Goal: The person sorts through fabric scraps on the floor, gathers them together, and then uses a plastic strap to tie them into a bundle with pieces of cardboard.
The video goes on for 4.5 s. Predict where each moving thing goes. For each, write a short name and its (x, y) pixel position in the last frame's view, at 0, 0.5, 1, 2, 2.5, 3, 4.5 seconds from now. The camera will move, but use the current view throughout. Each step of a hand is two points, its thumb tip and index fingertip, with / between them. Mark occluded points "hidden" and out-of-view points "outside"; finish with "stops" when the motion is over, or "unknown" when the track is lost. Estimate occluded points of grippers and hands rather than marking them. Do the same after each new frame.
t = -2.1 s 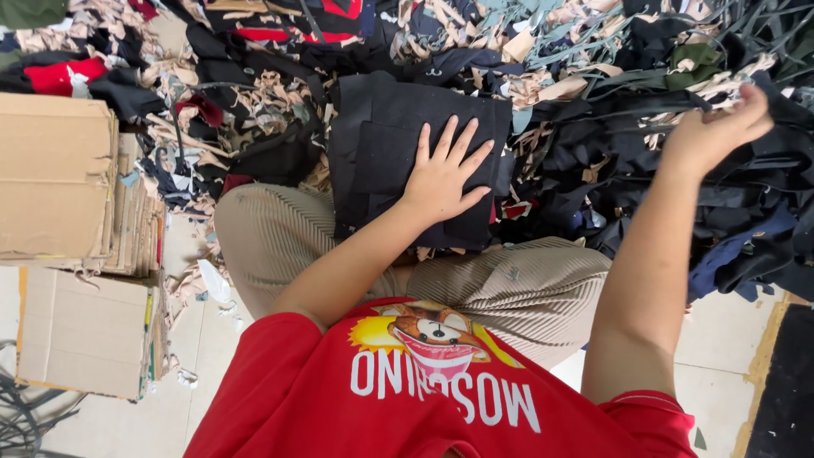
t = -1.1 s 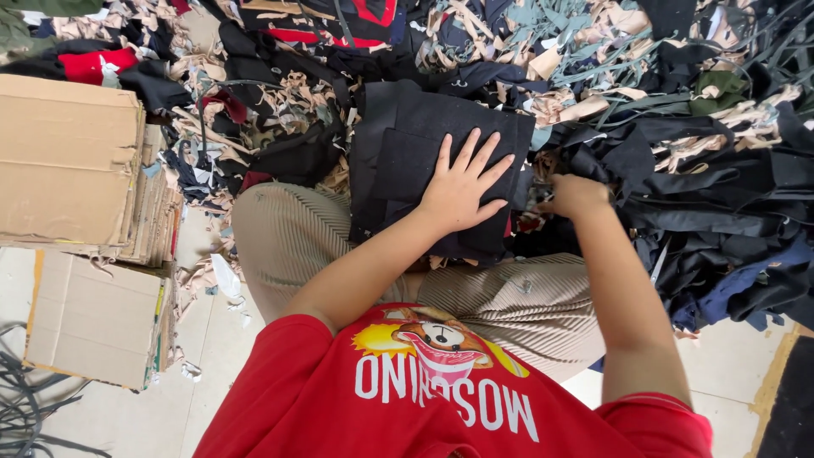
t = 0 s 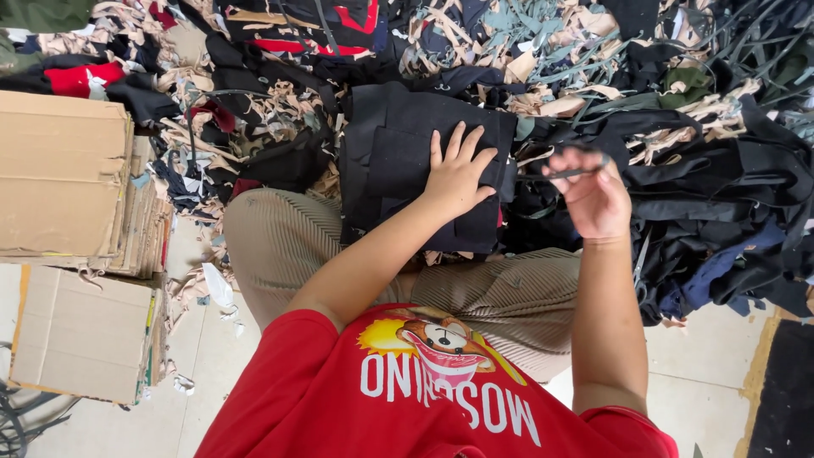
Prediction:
dark gray plastic strap: (566, 173) (449, 137) (368, 113) (417, 127) (429, 127) (504, 71) (418, 133)
left hand: (490, 191)/(493, 152) (471, 143)/(476, 150) (393, 141)/(388, 129) (409, 148)/(411, 142) (419, 135)/(412, 129) (472, 162)/(449, 76) (415, 125)/(390, 93)
right hand: (601, 173)/(583, 157) (445, 141)/(441, 97) (390, 144)/(385, 114) (414, 157)/(418, 124) (410, 157)/(422, 150) (481, 71)/(464, 78) (255, 178)/(243, 184)

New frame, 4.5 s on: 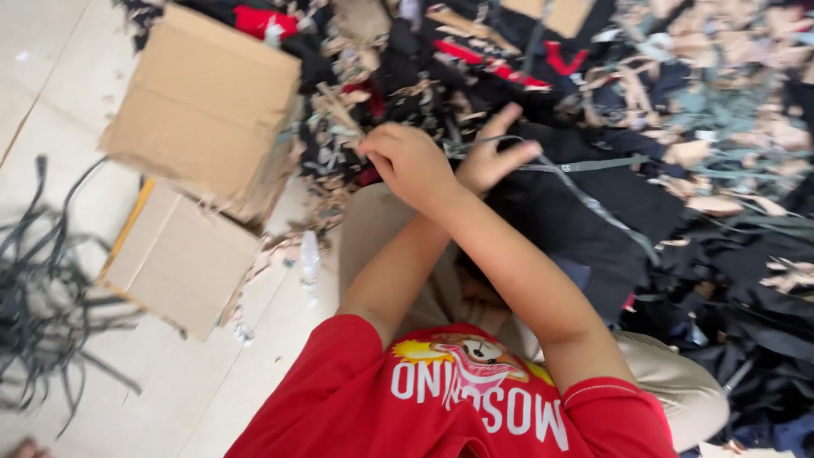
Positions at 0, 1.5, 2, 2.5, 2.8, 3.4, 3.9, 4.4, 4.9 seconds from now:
plain brown cardboard sheet: (203, 108) (337, 86) (614, 185) (487, 173) (575, 188) (621, 229) (609, 222) stops
dark gray plastic strap: (547, 165) (605, 228) (627, 232) (641, 234) (688, 236) (811, 240) (545, 147) (544, 150) (590, 204)
left hand: (534, 152)/(518, 110) (392, 149)/(399, 136) (454, 167)/(458, 109) (369, 143)/(382, 105) (402, 147)/(423, 109) (498, 166)/(514, 149) (447, 127)/(460, 114) (389, 149)/(393, 128) (536, 198)/(541, 186)
right hand: (369, 149)/(356, 150) (439, 174)/(448, 126) (681, 231)/(683, 201) (569, 194)/(565, 181) (770, 197)/(753, 193) outside/(807, 219) (540, 178)/(555, 181) (536, 183)/(555, 191) (542, 193)/(572, 157)

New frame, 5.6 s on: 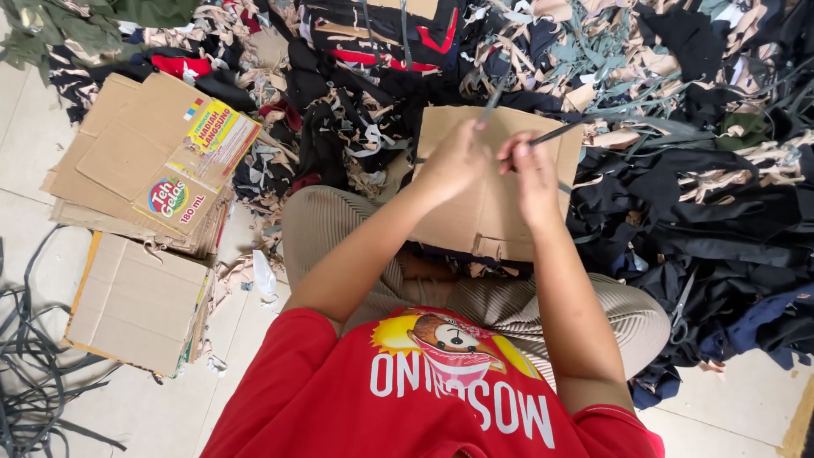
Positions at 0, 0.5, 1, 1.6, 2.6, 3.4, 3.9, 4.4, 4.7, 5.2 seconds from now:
dark gray plastic strap: (541, 137) (490, 188) (497, 183) (481, 186) (478, 202) (534, 148) (501, 160) (489, 179) (489, 180) (482, 184)
left hand: (492, 156)/(487, 131) (501, 179)/(503, 185) (499, 182)/(490, 180) (466, 211)/(457, 213) (457, 211)/(439, 202) (520, 147)/(514, 143) (482, 170)/(488, 166) (479, 168)/(487, 173) (477, 181)/(476, 198) (475, 170)/(471, 185)
right hand: (522, 142)/(507, 141) (516, 136)/(502, 162) (542, 132)/(508, 165) (595, 142)/(569, 167) (587, 152)/(577, 184) (473, 175)/(474, 169) (508, 151)/(494, 155) (533, 149)/(516, 163) (524, 150)/(516, 169) (494, 188)/(493, 182)

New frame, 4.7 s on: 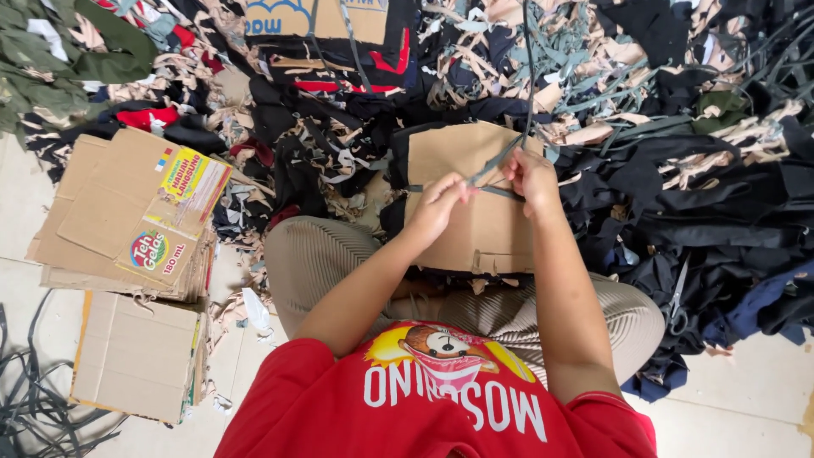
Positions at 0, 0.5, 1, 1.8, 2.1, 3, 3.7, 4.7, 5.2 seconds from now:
stack of dark fabric pieces: (398, 172) (398, 172) (398, 172) (398, 172) (389, 207) (404, 198) (406, 196) (483, 237) (472, 235)
plain brown cardboard sheet: (473, 197) (473, 197) (473, 197) (473, 197) (457, 201) (490, 135) (489, 127) (482, 175) (438, 203)
dark gray plastic strap: (483, 182) (477, 188) (477, 203) (473, 200) (463, 203) (503, 160) stops
dark gray plastic strap: hidden hidden hidden hidden hidden hidden (505, 133) (505, 122) (499, 100)
left hand: (471, 184)/(472, 201) (469, 172)/(467, 187) (482, 171)/(477, 175) (460, 250)/(452, 252) (477, 271)/(468, 263) (455, 110)/(452, 110) (494, 128)/(497, 124) (517, 201)/(513, 162) (521, 174)/(516, 133)
right hand: (517, 144)/(511, 165) (489, 190)/(488, 183) (469, 175)/(455, 159) (490, 181)/(492, 174) (481, 193)/(484, 133) (486, 223)/(497, 173) (484, 206)/(493, 161) (485, 300)/(479, 294) (468, 257)/(480, 247)

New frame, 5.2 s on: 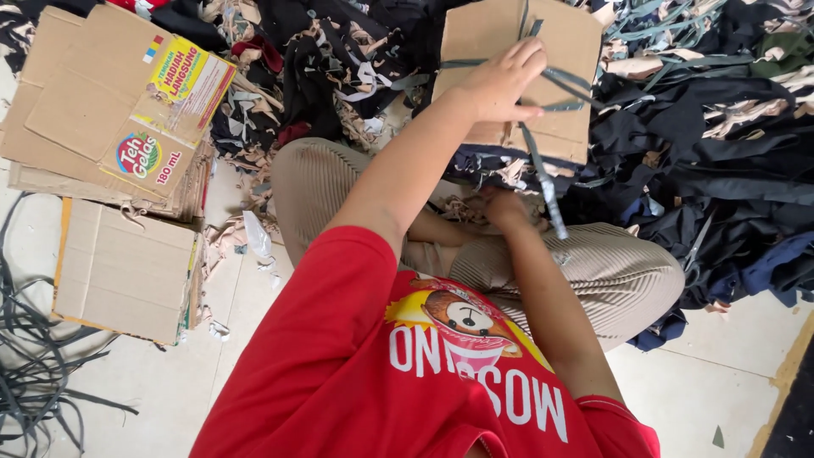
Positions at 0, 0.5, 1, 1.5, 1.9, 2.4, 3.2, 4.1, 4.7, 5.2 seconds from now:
dark gray plastic strap: (528, 25) (527, 23) (524, 19) (559, 47) (559, 88) (557, 37) (541, 36) (532, 102) (511, 118) (509, 94)
left hand: (539, 114)/(540, 67) (540, 106)/(538, 64) (543, 108)/(541, 60) (566, 100)/(569, 72) (559, 84)/(534, 107) (561, 56)/(541, 83) (534, 77)/(529, 77) (525, 112)/(529, 103) (536, 81)/(522, 86) (503, 91)/(491, 85)
right hand: (468, 204)/(480, 195) (477, 223)/(473, 219) (428, 205)/(422, 189) outside (644, 81)/(638, 69) (555, 83)/(521, 67) (568, 2)/(545, 52) (525, 118)/(519, 101) (568, 109)/(581, 55) (531, 106)/(531, 109)

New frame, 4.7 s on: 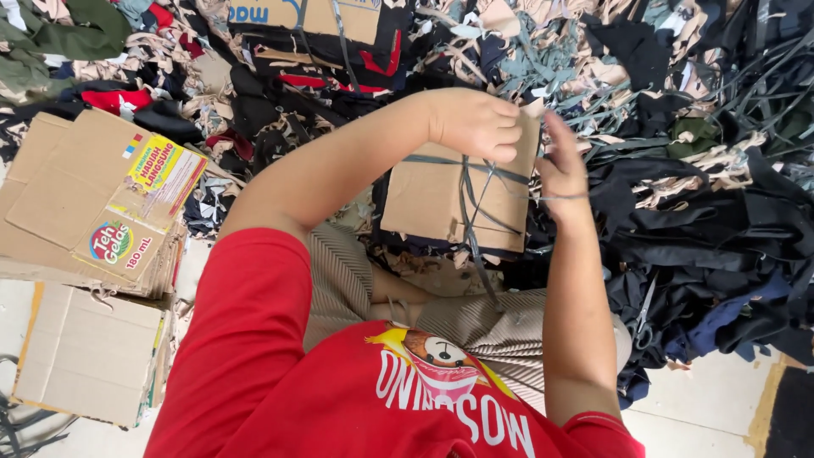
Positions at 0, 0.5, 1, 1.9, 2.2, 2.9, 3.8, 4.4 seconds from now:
stack of dark fabric pieces: (445, 249) (445, 249) (445, 249) (445, 249) (445, 249) (445, 249) (445, 249) (418, 309)
plain brown cardboard sheet: (459, 178) (459, 178) (459, 178) (459, 178) (459, 178) (459, 178) (459, 178) (441, 230)
dark gray plastic strap: (464, 167) (464, 167) (464, 167) (464, 167) (464, 167) (464, 167) (464, 167) (436, 225)
dark gray plastic strap: (491, 169) (487, 149) (466, 164) (472, 164) (467, 161) (460, 156) (469, 168) (473, 157)
left hand: (510, 138)/(497, 143) (481, 147)/(471, 142) (451, 143)/(449, 171) (475, 187)/(468, 172) (462, 180)/(461, 171) (473, 179)/(475, 185) (445, 191)/(443, 194) (427, 186)/(404, 201)
right hand: (542, 160)/(548, 115) (508, 158)/(508, 161) (497, 139)/(489, 157) (478, 182)/(493, 198) (482, 153)/(468, 140) (488, 187)/(471, 182) (482, 169)/(487, 162) (505, 201)/(516, 211)

